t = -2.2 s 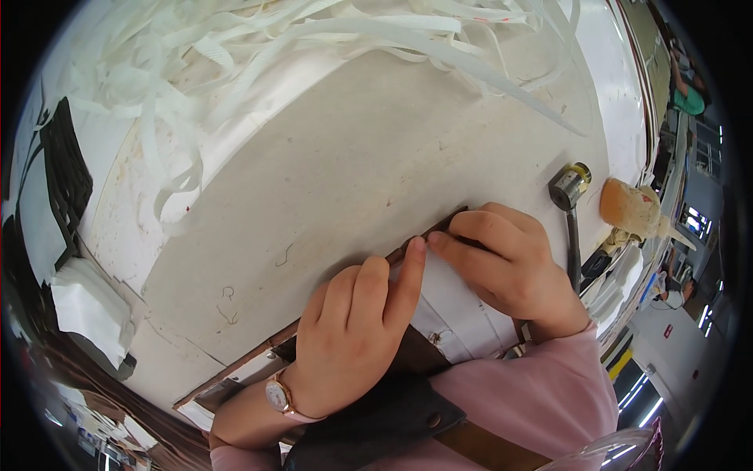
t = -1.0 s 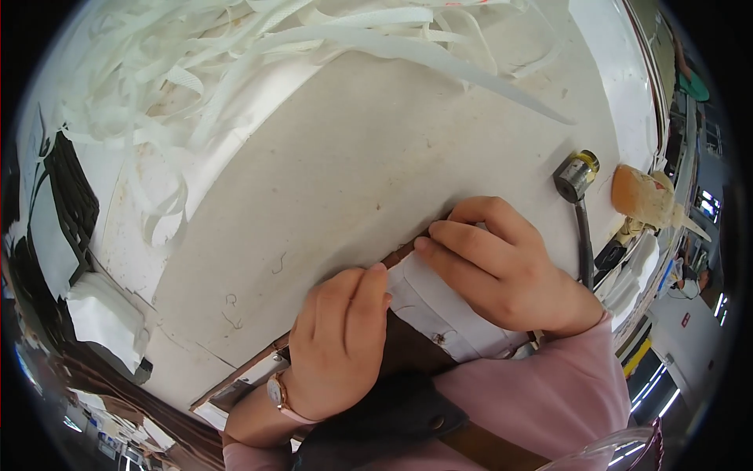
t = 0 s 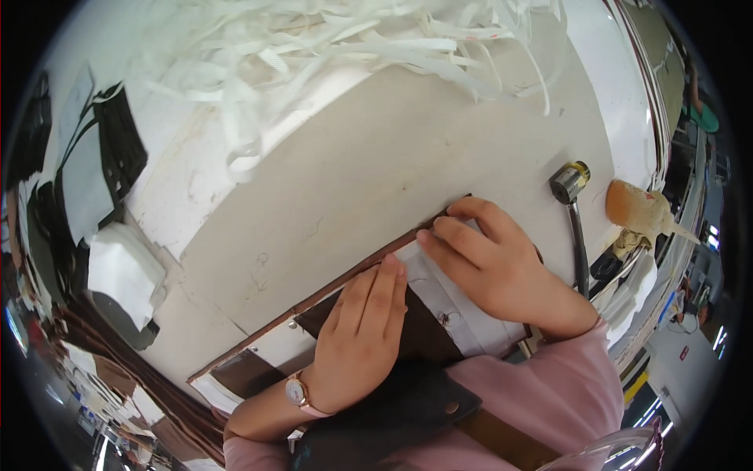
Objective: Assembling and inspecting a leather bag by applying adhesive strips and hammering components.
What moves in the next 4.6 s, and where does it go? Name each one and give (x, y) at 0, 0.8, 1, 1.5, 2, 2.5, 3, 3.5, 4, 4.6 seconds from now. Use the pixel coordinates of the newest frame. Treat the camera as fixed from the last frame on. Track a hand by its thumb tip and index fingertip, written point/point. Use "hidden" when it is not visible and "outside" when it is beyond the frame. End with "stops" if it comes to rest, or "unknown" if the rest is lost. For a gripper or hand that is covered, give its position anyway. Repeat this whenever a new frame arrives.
black-handled hammer: (575, 221) (575, 221) (575, 221) (575, 221) (565, 172) (474, 218) (323, 304) (288, 312) (214, 375) (209, 361)
left hand: (396, 304)/(397, 270) (349, 311)/(323, 287) (348, 308)/(322, 285) (344, 309)/(316, 285) (318, 302)/(293, 284) (313, 289)/(305, 270) (314, 297)/(304, 287) (308, 311)/(292, 293) (281, 345)/(263, 335) (274, 345)/(259, 334)
right hand: (452, 258)/(424, 233) (402, 235)/(379, 223) (414, 241)/(389, 235) (373, 272)/(345, 255) (557, 179)/(569, 171) (481, 209)/(476, 184) (336, 274)/(372, 259) (304, 284)/(352, 265) (230, 342)/(272, 319) (225, 338)/(263, 313)

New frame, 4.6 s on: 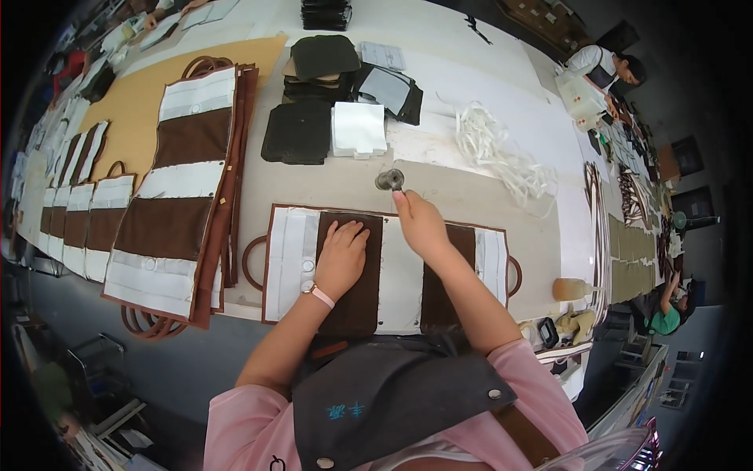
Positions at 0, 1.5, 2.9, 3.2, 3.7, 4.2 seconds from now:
brown leather bag panel with handles and white-striped lining: (400, 276) (412, 266) (410, 275) (398, 285) (405, 289) (406, 303)
black-handled hammer: (395, 190) (538, 311) stops
left hand: (361, 248)/(366, 232) (239, 265)/(237, 257) (241, 276)/(237, 269) (231, 290)/(227, 283) (238, 296)/(232, 285) (209, 356)/(212, 339)
right hand: (387, 200)/(397, 217) (528, 258)/(522, 260) (534, 266)/(524, 267) (531, 276)/(519, 282) (535, 279)/(523, 283) (529, 264)/(518, 268)

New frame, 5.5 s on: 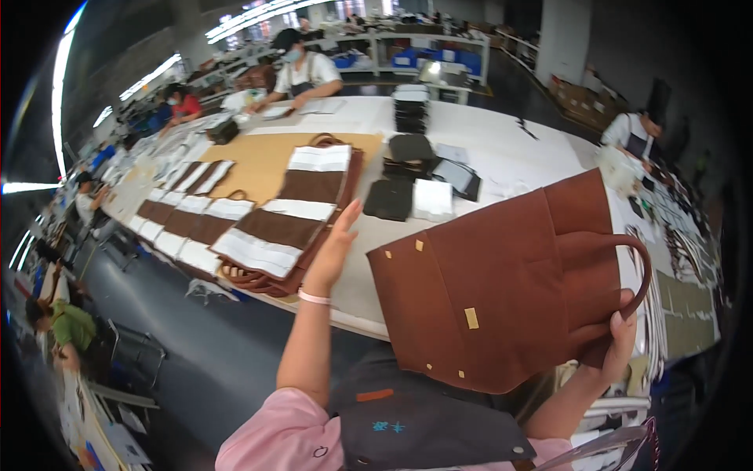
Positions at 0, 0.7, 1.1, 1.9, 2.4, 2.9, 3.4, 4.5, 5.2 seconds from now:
brown leather bag panel with handles and white-striped lining: (488, 283) (560, 329) (520, 304) (471, 322) (473, 323) (465, 329) (455, 329) stops
left hand: (347, 232)/(354, 202) (456, 295)/(471, 278) (376, 252)/(384, 246) (328, 279)/(330, 270) (328, 280)/(330, 271) (331, 281)/(335, 272) (442, 321)/(443, 288) (413, 300)/(408, 272) (372, 277)/(364, 257)
right hand: (619, 316)/(616, 296) (670, 383)/(675, 363) (628, 372)/(631, 365) (593, 351)/(593, 346) (591, 353)/(591, 348) (572, 353)/(574, 347) (464, 315)/(480, 293) unknown

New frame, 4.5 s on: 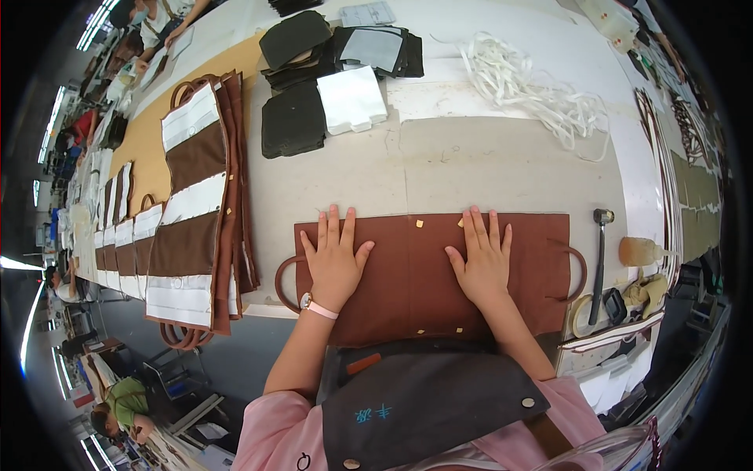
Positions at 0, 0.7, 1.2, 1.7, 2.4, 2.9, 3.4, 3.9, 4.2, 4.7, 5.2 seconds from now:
brown leather bag panel with handles and white-striped lining: (429, 277) (429, 277) (429, 277) (438, 276) (395, 225) (415, 270) (433, 241) (415, 281) (414, 305) (427, 420) (428, 441)
left hand: (369, 244)/(349, 210) (310, 230)/(291, 208) (293, 232)/(287, 217) (288, 263)/(283, 251) (194, 254)/(192, 243) (258, 272)/(254, 263) (302, 279)/(286, 260) (297, 286)/(318, 278) (270, 307)/(292, 303) (181, 338)/(186, 311) (160, 384)/(158, 362)

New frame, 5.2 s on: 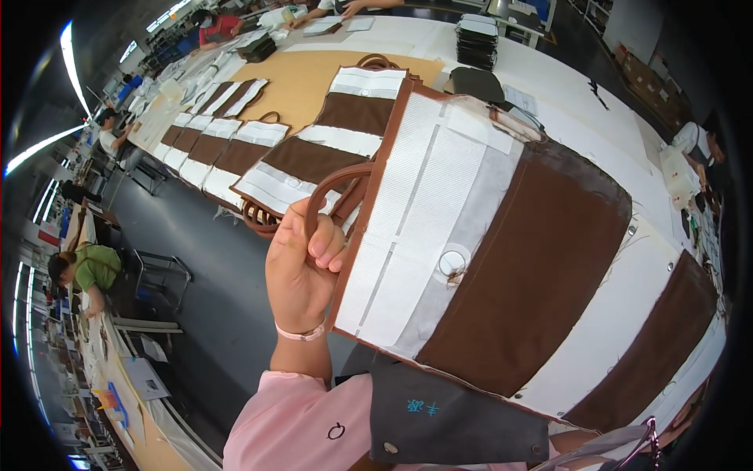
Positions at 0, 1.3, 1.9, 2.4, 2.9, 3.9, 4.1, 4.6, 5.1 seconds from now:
brown leather bag panel with handles and white-striped lining: (576, 300) (572, 267) (560, 299) (552, 303) (541, 296) (526, 303) (525, 294) (484, 280) (503, 290)
left hand: (287, 216)/(314, 195) (340, 163)/(354, 177) (318, 188)/(336, 197) (315, 191)/(319, 224) (317, 190)/(314, 226) (354, 203)/(368, 207) (345, 197)/(363, 201) (357, 214)/(365, 218) (415, 215)/(415, 198)
right hand: (687, 381)/(699, 362) (673, 381)/(675, 363) (645, 365)/(657, 328) (642, 365)/(654, 327) (641, 358)/(650, 322) (599, 343)/(618, 297) (602, 337)/(620, 294) (605, 307)/(614, 297) (590, 237)/(589, 246)

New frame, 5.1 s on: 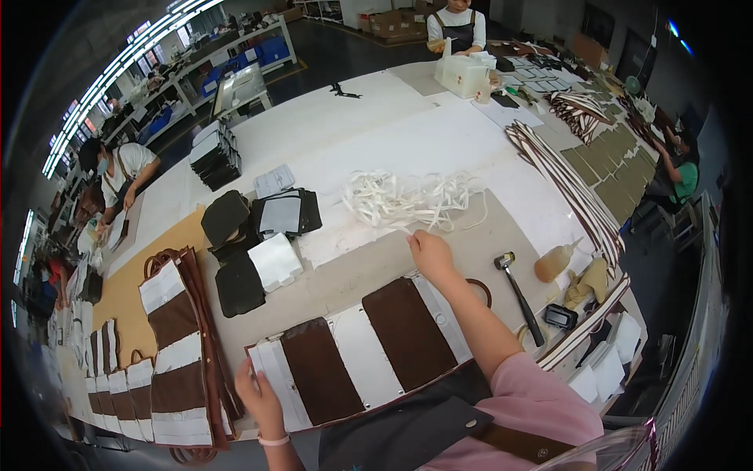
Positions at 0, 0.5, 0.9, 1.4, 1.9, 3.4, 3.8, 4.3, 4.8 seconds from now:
tangled pile of white strips: (407, 200) (398, 205) (406, 216) (394, 168) (413, 181) stops
single white strip: (411, 234) (418, 312) (496, 274) (444, 321) (379, 364) (305, 343) (281, 345) stops
left hand: (259, 374)/(248, 362) (446, 232)/(442, 220) (441, 256)/(450, 234) (443, 242)/(455, 234) (316, 380)/(320, 371) (287, 371)/(282, 352) (300, 375)/(281, 352) (296, 371)/(275, 348) (296, 370)/(275, 348)
right hand: (409, 238)/(417, 243) (430, 314)/(435, 313) (515, 284)/(511, 270) (474, 317)/(473, 300) (449, 356)/(442, 354) (306, 342)/(314, 346) (280, 341)/(290, 341) stops

